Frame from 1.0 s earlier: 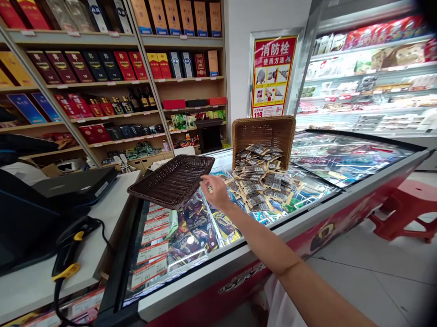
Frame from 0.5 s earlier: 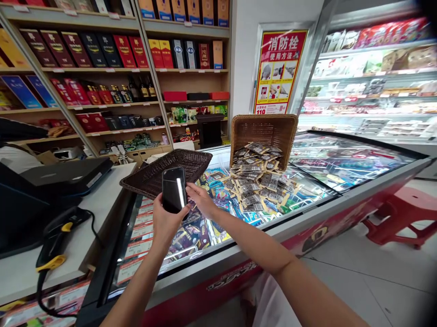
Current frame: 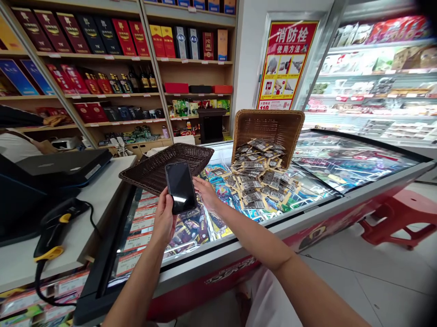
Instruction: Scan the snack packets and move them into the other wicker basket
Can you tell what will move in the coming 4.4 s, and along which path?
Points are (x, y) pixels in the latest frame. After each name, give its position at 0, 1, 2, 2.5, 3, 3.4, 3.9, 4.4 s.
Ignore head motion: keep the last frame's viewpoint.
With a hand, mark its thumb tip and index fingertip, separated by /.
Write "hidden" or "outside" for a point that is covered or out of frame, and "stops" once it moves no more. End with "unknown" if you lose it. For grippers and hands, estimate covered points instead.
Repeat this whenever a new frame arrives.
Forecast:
right hand: (188, 179)/(185, 181) (181, 191)/(186, 179) (181, 197)/(186, 178) (189, 194)/(186, 178) (192, 197)/(185, 177) stops

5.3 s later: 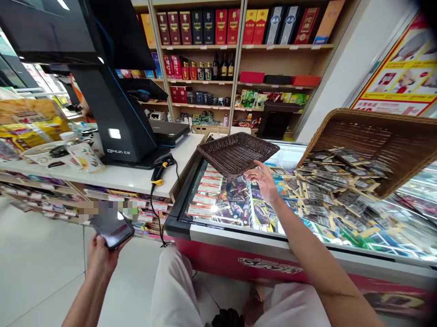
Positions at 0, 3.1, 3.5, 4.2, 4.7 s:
large tan wicker basket: (365, 153) (358, 137) (348, 136) (285, 131) (249, 127)
left hand: (112, 228)/(105, 228) (296, 154)/(293, 154) (289, 153)/(287, 152) (247, 149)/(246, 149) (222, 145)/(220, 146)
right hand: (256, 176)/(254, 163) (363, 170)/(386, 178) (351, 167)/(376, 179) (292, 154)/(315, 163) (260, 145)/(278, 151)

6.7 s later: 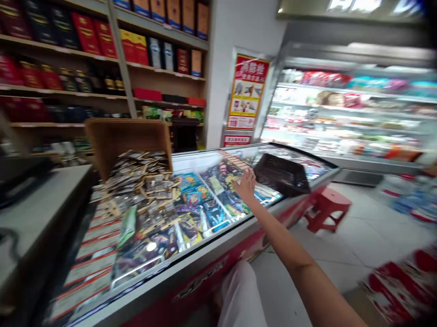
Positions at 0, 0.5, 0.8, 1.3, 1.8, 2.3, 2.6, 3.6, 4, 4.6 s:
dark brown wicker basket: (281, 174) (277, 173) (238, 168) (226, 170) (222, 168) stops
black and yellow barcode scanner: hidden hidden hidden (127, 176) (128, 187) (121, 185) (128, 188) (154, 191) (149, 188) (131, 185)
small snack packet: hidden hidden hidden hidden hidden (155, 215) (175, 186) (189, 178) (193, 175) (213, 161)
right hand: (234, 182)/(243, 172) (263, 183)/(262, 180) (240, 187)/(238, 185) (234, 190)/(233, 189) (190, 189)/(192, 186) (146, 218)/(159, 212) (176, 180)/(183, 180) (192, 173)/(198, 173) (194, 172)/(199, 172) (214, 163)/(219, 163)

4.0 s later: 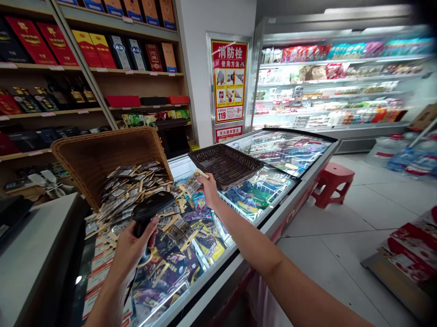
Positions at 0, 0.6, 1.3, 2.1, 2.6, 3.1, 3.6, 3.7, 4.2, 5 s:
black and yellow barcode scanner: (150, 212) (127, 212) (132, 215) (149, 211) (152, 211) (155, 211) (140, 211) (129, 211) (123, 213) (146, 212)
small snack packet: (195, 181) (215, 161) (234, 172) stops
small snack packet: hidden hidden (176, 229) (196, 180) (194, 183) (195, 183) (223, 178) stops
small snack packet: hidden hidden hidden hidden hidden hidden hidden hidden (165, 208) (187, 183)
left hand: (162, 219)/(155, 229) (145, 215)/(137, 223) (147, 214)/(141, 224) (160, 216)/(155, 228) (163, 216)/(158, 228) (166, 220)/(157, 231) (154, 216)/(147, 226) (145, 213)/(138, 224) (140, 212)/(134, 222) (157, 217)/(150, 229)
right hand: (197, 178)/(202, 176) (217, 163)/(221, 161) (172, 246)/(184, 222) (196, 178)/(203, 175) (197, 178)/(201, 175) (197, 178)/(201, 176) (203, 170)/(208, 170) (192, 177)/(197, 175) (160, 217)/(161, 216) (188, 182)/(192, 187)

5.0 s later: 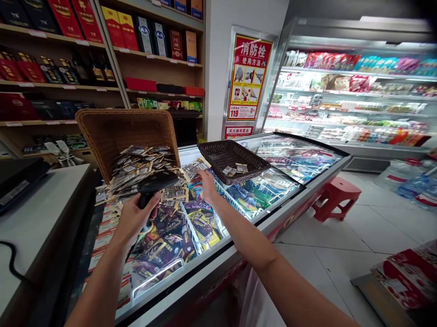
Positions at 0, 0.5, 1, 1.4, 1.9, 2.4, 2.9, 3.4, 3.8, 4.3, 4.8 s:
black and yellow barcode scanner: (155, 187) (159, 188) (157, 187) (151, 187) (143, 186) (145, 185) (157, 188) (162, 188) (158, 187) (149, 186) (150, 186)
small snack packet: (195, 170) (195, 171) (197, 170) (222, 167) (222, 167) (222, 167) (222, 167) (222, 167) hidden hidden hidden
small snack packet: hidden hidden hidden hidden (175, 189) (192, 175) (199, 171) (198, 173) (231, 158) (244, 167) (244, 167)
small snack packet: hidden hidden hidden hidden hidden (178, 194) (178, 194) (178, 194) (178, 194) (178, 194) (180, 185)
left hand: (165, 194)/(156, 204) (169, 198)/(159, 208) (168, 196)/(157, 208) (164, 194)/(155, 204) (156, 189)/(148, 200) (159, 190)/(151, 201) (168, 197)/(157, 205) (169, 201)/(159, 209) (167, 198)/(158, 207) (160, 191)/(152, 200) (161, 191)/(154, 202)
right hand: (196, 168)/(198, 174) (198, 168)/(200, 174) (199, 164)/(200, 170) (193, 168)/(196, 168) (168, 197)/(180, 191) (186, 177)/(199, 170) (205, 171)/(208, 167) (203, 171)/(206, 167) (223, 160)/(227, 160) (178, 189)/(186, 183) (177, 187)/(186, 183)

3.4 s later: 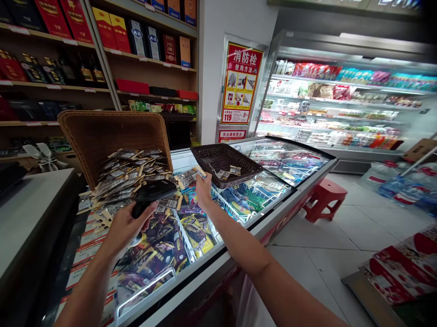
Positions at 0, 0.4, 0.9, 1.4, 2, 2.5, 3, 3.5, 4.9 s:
black and yellow barcode scanner: (152, 194) (148, 193) (138, 193) (138, 193) (149, 194) (153, 196) (153, 196) (151, 195) (133, 192)
small snack packet: (190, 177) (225, 162) (237, 171) stops
small snack packet: (171, 201) (171, 201) (171, 201) (171, 191) (188, 179) (189, 180) (189, 180) (190, 180) hidden
left hand: (159, 208)/(148, 217) (157, 205)/(147, 215) (150, 198)/(141, 208) (151, 198)/(143, 209) (159, 203)/(149, 214) (162, 205)/(151, 217) (163, 207)/(152, 216) (161, 205)/(149, 216) (149, 196)/(139, 206)
right hand: (196, 175)/(199, 172) (216, 164)/(220, 164) (170, 195)/(178, 188) (169, 193)/(178, 188) (191, 171)/(193, 175) (194, 171)/(196, 174) (194, 171)/(196, 174) (195, 172)/(195, 173) (158, 218)/(154, 205)

